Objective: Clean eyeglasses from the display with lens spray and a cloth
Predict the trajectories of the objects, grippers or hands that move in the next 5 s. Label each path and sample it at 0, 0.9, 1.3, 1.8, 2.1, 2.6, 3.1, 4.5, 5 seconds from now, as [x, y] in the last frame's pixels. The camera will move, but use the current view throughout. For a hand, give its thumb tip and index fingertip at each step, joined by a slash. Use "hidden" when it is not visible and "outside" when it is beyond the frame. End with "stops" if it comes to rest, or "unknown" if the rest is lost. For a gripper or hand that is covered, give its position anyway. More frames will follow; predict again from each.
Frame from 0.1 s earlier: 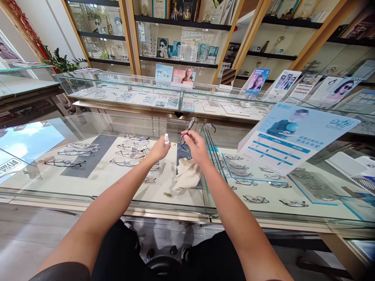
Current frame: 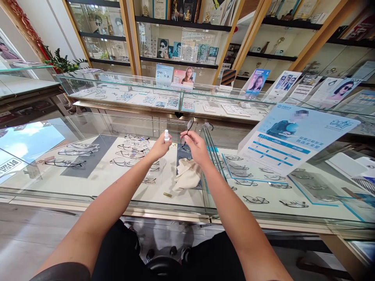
thin dark-framed round eyeglasses: [187, 133] [178, 140] [177, 142] [183, 136] [186, 135] [193, 131] [196, 131] [199, 129] [190, 136]
small white lens spray bottle: [166, 138] [165, 139] [167, 141] [172, 148] [169, 143] [165, 139] stops
beige cleaning cloth: [187, 174] [187, 174] [187, 174] [187, 174] [187, 174] [187, 174] [187, 174] [180, 156] [176, 144]
left hand: [172, 143]/[171, 139] [166, 123]/[166, 144] [170, 127]/[167, 146] [179, 136]/[170, 152] [173, 132]/[172, 144] [167, 144]/[167, 141] [169, 139]/[167, 132] [178, 135]/[172, 140] [174, 130]/[173, 130]
right hand: [184, 135]/[181, 136] [179, 140]/[174, 145] [179, 142]/[174, 147] [186, 135]/[180, 137] [190, 132]/[183, 134] [197, 127]/[189, 129] [200, 126]/[193, 126] [203, 126]/[197, 126] [192, 130]/[188, 136]

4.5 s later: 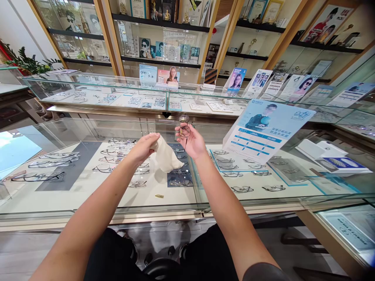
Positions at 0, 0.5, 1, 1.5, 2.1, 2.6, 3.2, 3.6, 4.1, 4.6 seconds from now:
thin dark-framed round eyeglasses: [184, 128] [176, 135] [175, 136] [177, 133] [178, 133] [175, 137] [171, 142] [170, 148] stops
beige cleaning cloth: [166, 156] [161, 145] [161, 146] [166, 147] [165, 148] [162, 146] [163, 149] [161, 147] [161, 143] [162, 146]
left hand: [163, 135]/[158, 141] [159, 131]/[158, 131] [162, 133]/[162, 131] [164, 136]/[161, 139] [161, 133]/[158, 137] [159, 130]/[155, 133] [164, 137]/[160, 134] [167, 135]/[164, 140] [169, 140]/[166, 138] [166, 134]/[165, 145]
right hand: [188, 125]/[182, 125] [178, 129]/[174, 136] [176, 131]/[172, 139] [179, 127]/[175, 133] [179, 128]/[175, 134] [176, 133]/[172, 140] [171, 138]/[168, 147] [168, 143]/[167, 151] [167, 145]/[167, 151] [168, 149]/[169, 157]

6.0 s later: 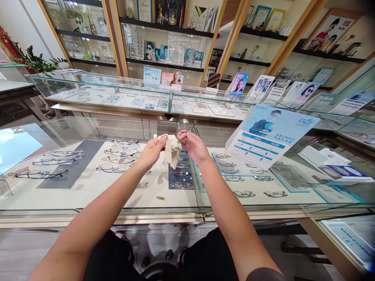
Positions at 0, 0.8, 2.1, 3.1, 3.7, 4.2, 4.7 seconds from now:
thin dark-framed round eyeglasses: [182, 133] [172, 137] stops
beige cleaning cloth: [172, 151] [169, 160] [172, 154] [172, 153] [168, 153] [169, 156] [171, 152]
left hand: [170, 135]/[170, 146] [179, 144]/[174, 152] [178, 144]/[178, 149] [181, 146]/[176, 148] [178, 143]/[174, 146] [173, 139]/[169, 153] [181, 148]/[177, 147]
right hand: [185, 134]/[180, 140] [174, 139]/[166, 143] [176, 136]/[169, 138] [175, 137]/[167, 138] [178, 134]/[162, 140] [175, 137]/[163, 142] [175, 138]/[170, 140]

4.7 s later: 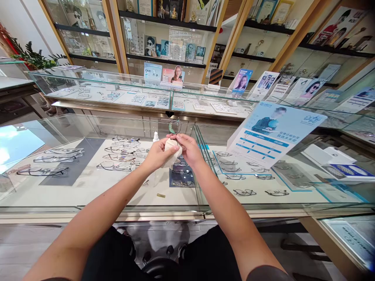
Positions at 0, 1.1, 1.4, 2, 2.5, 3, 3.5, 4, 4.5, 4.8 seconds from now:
thin dark-framed round eyeglasses: [174, 133] [194, 128] [201, 123] [191, 127] [187, 128] [182, 131] [178, 133] [179, 135] [180, 135] [179, 145]
beige cleaning cloth: [172, 151] [185, 161] [193, 181] [190, 180] stops
left hand: [181, 146]/[178, 145] [182, 152]/[182, 155] [191, 176]/[193, 175] [159, 135]/[163, 134] [147, 136]/[156, 132] [159, 140]/[157, 131] [166, 138]/[164, 132] [169, 141]/[165, 145] [165, 141]/[161, 136] [174, 145]/[165, 124]
right hand: [176, 136]/[171, 138] [198, 123]/[194, 125] [204, 121]/[200, 123] [193, 125]/[188, 127] [189, 127]/[184, 130] [183, 130]/[178, 134] [180, 132]/[177, 137] [182, 132]/[180, 137] [186, 133]/[185, 139] [181, 141]/[182, 148]

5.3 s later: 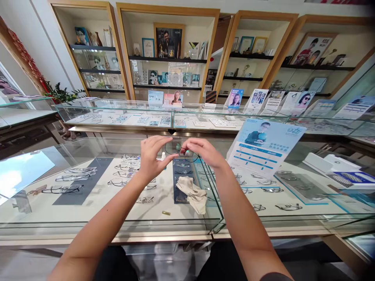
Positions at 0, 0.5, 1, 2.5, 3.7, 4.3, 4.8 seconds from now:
thin dark-framed round eyeglasses: [181, 150] [171, 108] [175, 108] [174, 106] stops
left hand: [178, 154]/[172, 140] [166, 115]/[147, 95] [168, 117]/[152, 97] stops
right hand: [186, 145]/[184, 150] [188, 124]/[199, 102] [190, 118]/[197, 104] [189, 118]/[197, 100] [190, 118]/[197, 99] [191, 117]/[198, 96] [192, 117]/[202, 94]

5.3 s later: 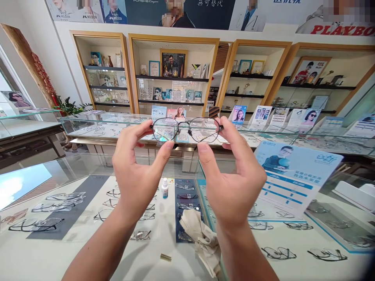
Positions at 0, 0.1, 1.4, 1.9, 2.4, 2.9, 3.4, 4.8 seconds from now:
thin dark-framed round eyeglasses: [185, 130] [184, 130] [174, 130] [177, 134] [179, 134] [176, 134] [181, 139] [173, 139]
left hand: [172, 142]/[155, 122] [171, 143]/[154, 121] [170, 140]/[140, 121] [173, 145]/[143, 125] [176, 144]/[148, 122] [174, 143]/[147, 121] [186, 147]/[166, 123] [185, 148]/[178, 153]
right hand: [205, 146]/[219, 116] [203, 145]/[219, 115] [211, 140]/[206, 120] [214, 134]/[205, 126] [216, 134]/[210, 129] [209, 135]/[207, 132] [197, 139]/[193, 137] [181, 157]/[176, 153]

